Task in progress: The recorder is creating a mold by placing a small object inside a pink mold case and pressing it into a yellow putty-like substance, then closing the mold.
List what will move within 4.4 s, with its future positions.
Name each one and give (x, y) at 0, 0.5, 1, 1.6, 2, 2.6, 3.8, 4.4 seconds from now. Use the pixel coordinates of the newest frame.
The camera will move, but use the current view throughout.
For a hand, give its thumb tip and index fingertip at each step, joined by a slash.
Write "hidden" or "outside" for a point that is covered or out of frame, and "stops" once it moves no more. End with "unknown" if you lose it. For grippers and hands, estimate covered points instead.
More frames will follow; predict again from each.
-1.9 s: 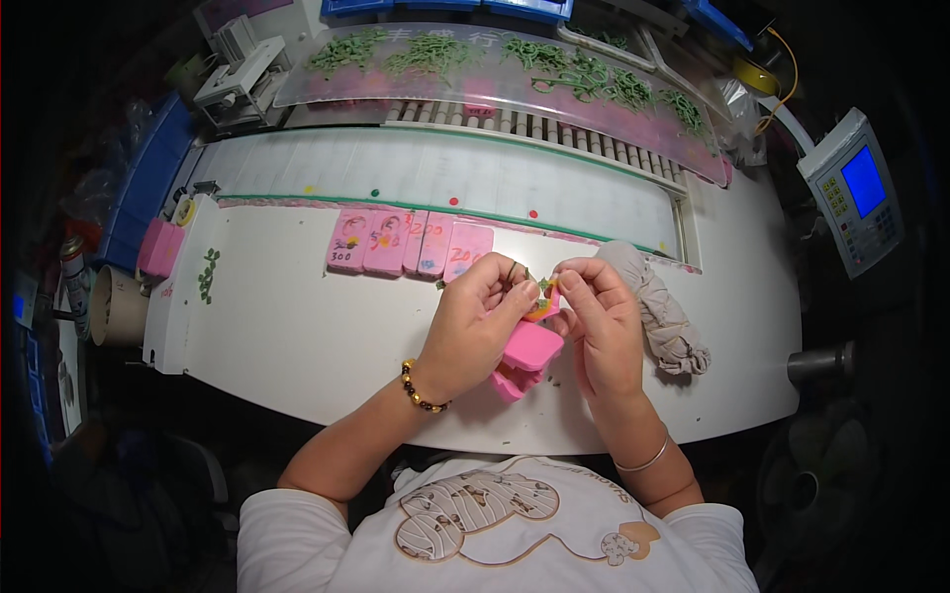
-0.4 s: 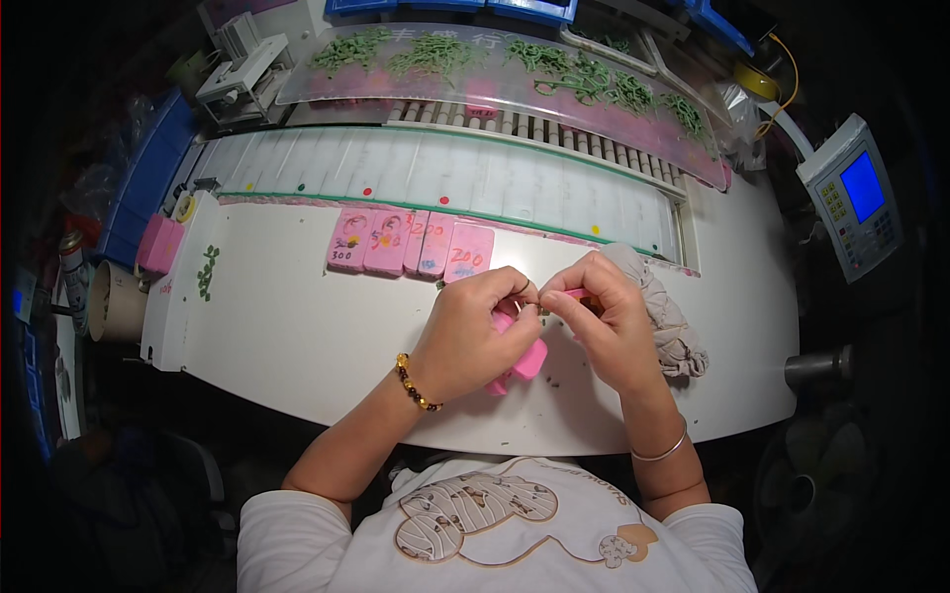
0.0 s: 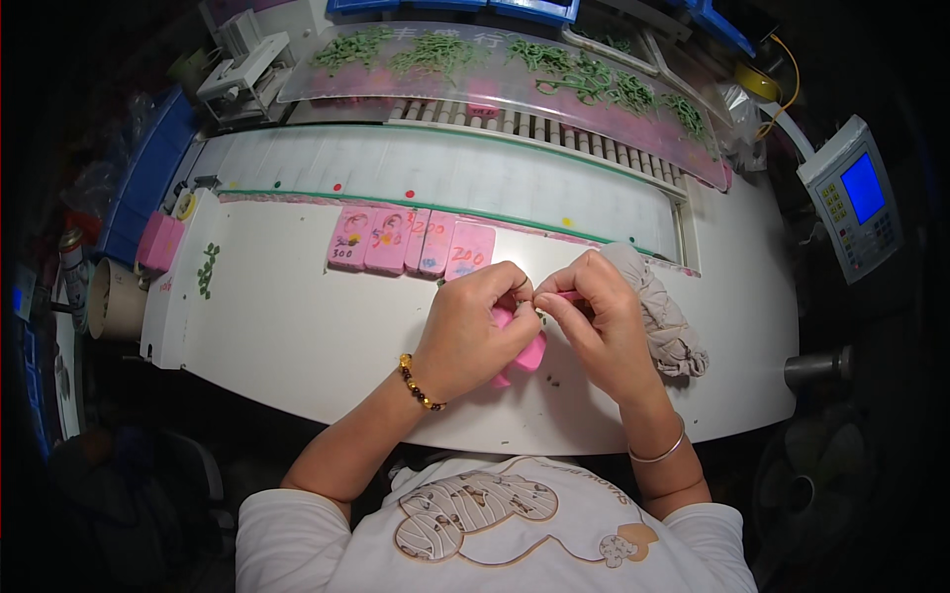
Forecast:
pink hinged mold with yellow lining: (520, 351) (513, 349) (515, 346) (484, 347) (121, 303) (228, 254) (464, 326) (471, 338)
small pink and yellow mold insert: (568, 299) (605, 312) (604, 285) (602, 254) (584, 276) (559, 306) stops
small green wax sprig: hidden (560, 280) (520, 289) (478, 299) hidden hidden hidden hidden
tied beige cloth powder pouch: (661, 311) (661, 311) (661, 311) (661, 311) (661, 311) (661, 311) (661, 311) (623, 281)
left hand: (527, 307)/(518, 301) (526, 285)/(527, 260) (521, 293)/(515, 288) (475, 296)/(471, 293) (98, 257)/(100, 263) (194, 185)/(226, 192) (448, 254)/(508, 294) (452, 265)/(514, 301)
right hand: (547, 298)/(552, 295) (586, 258)/(582, 261) (554, 288)/(554, 276) (562, 248)/(565, 252) (551, 293)/(553, 294) (557, 295)/(557, 271) (479, 394)/(461, 376) (643, 313)/(634, 259)

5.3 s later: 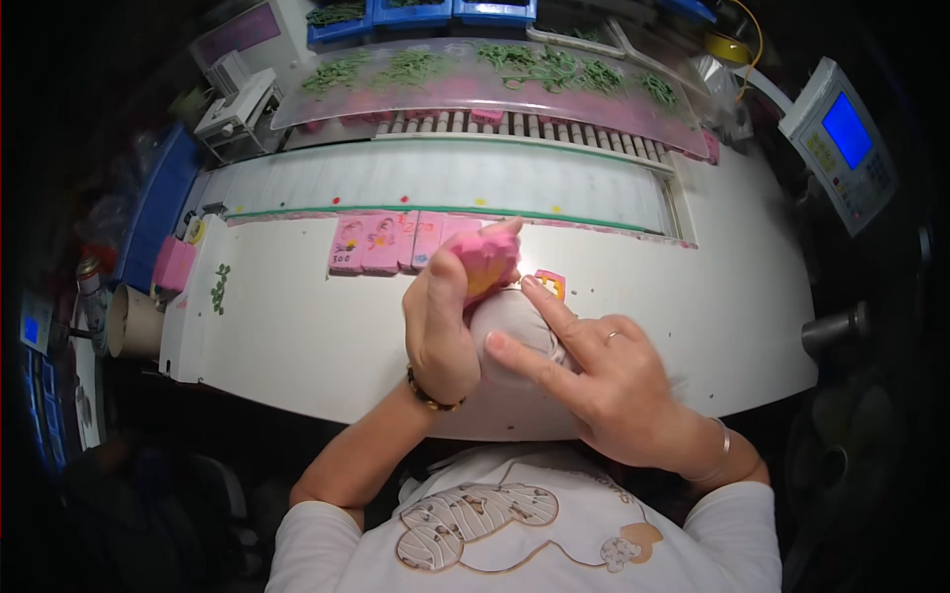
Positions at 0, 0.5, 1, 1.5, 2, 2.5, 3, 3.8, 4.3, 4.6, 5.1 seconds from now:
pink hinged mold with yellow lining: (481, 264) (439, 304) (479, 342) (480, 355) (494, 361) (497, 373) (520, 358) (544, 343) stops
small pink and yellow mold insert: (551, 285) (551, 285) (551, 285) (552, 268) (499, 329) (504, 335) hidden hidden hidden hidden hidden
tied beige cloth powder pouch: (520, 337) (572, 293) (638, 289) stops
left hand: (423, 251)/(492, 232) (370, 255)/(442, 236) (428, 278)/(498, 284) (435, 289)/(500, 296) (446, 293)/(509, 304) (450, 303)/(512, 325) (464, 311)/(523, 327) (522, 331)/(518, 323) (517, 339)/(508, 338) (524, 336)/(516, 328) (518, 327)/(529, 323)
right hand: (575, 363)/(519, 328) (599, 316)/(553, 278) (616, 285)/(588, 246) (557, 274)/(560, 269) (516, 342)/(518, 327) (515, 339)/(528, 322) (523, 347)/(530, 337) (552, 330)/(561, 308) (546, 353)/(557, 329) (546, 349)/(556, 324) (552, 336)/(565, 316)

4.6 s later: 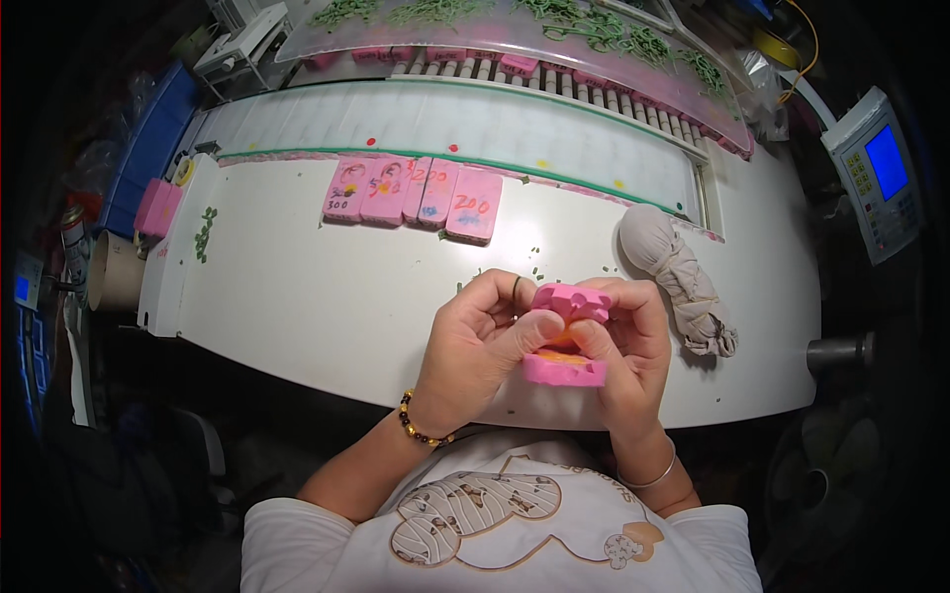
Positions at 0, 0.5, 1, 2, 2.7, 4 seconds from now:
left hand: (549, 313)/(539, 303) (544, 303)/(556, 298) (538, 300)/(555, 294) (551, 313)/(555, 284) (538, 304)/(541, 297) (550, 320)/(551, 303)

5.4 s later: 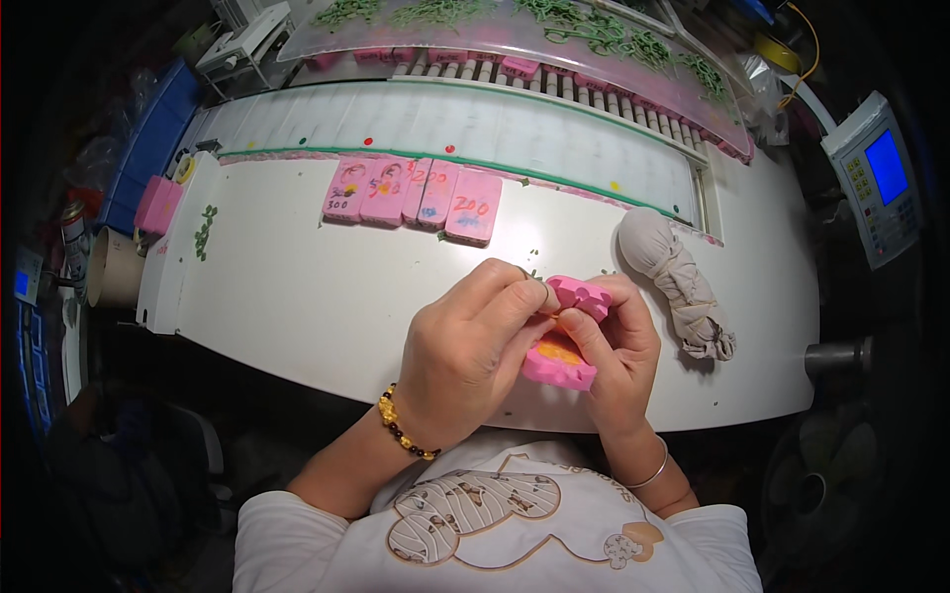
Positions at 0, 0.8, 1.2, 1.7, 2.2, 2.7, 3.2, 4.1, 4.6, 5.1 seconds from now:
pink hinged mold with yellow lining: (566, 335) (568, 335) (569, 335) (567, 340) (563, 351) (552, 349) (567, 335) (546, 336) (546, 332) (550, 328)
left hand: (539, 319)/(543, 302) (526, 313)/(544, 292) (535, 317)/(542, 300) (524, 319)/(534, 305) (532, 319)/(523, 301) (532, 323)/(540, 300) (550, 323)/(540, 290) (537, 324)/(537, 279) (529, 323)/(531, 279) (529, 319)/(534, 286)
right hand: (566, 313)/(575, 298) (567, 317)/(579, 304) (566, 320)/(581, 305) (564, 323)/(576, 307) (560, 334)/(569, 315) (553, 339)/(559, 317) (569, 324)/(574, 306) (557, 322)/(561, 295) (555, 327)/(559, 289) (562, 324)/(568, 290)

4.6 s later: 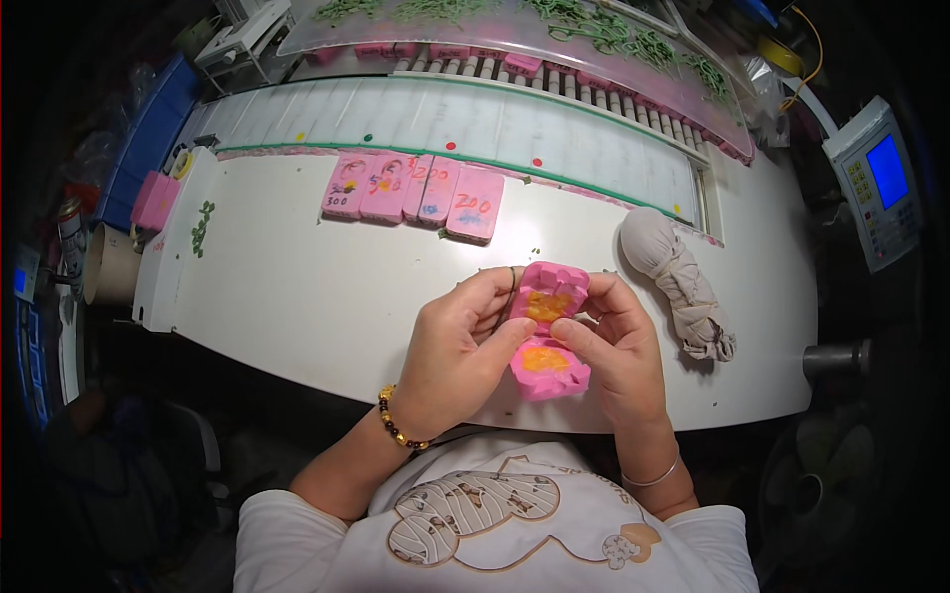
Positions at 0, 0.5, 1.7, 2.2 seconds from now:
pink hinged mold with yellow lining: (548, 332) (552, 328) (563, 317) (562, 305)
left hand: (532, 323)/(534, 278) (532, 319)/(537, 285) (546, 320)/(540, 283) (547, 308)/(543, 273)
right hand: (558, 327)/(562, 289) (565, 324)/(571, 289) (566, 330)/(588, 302) (556, 329)/(579, 292)

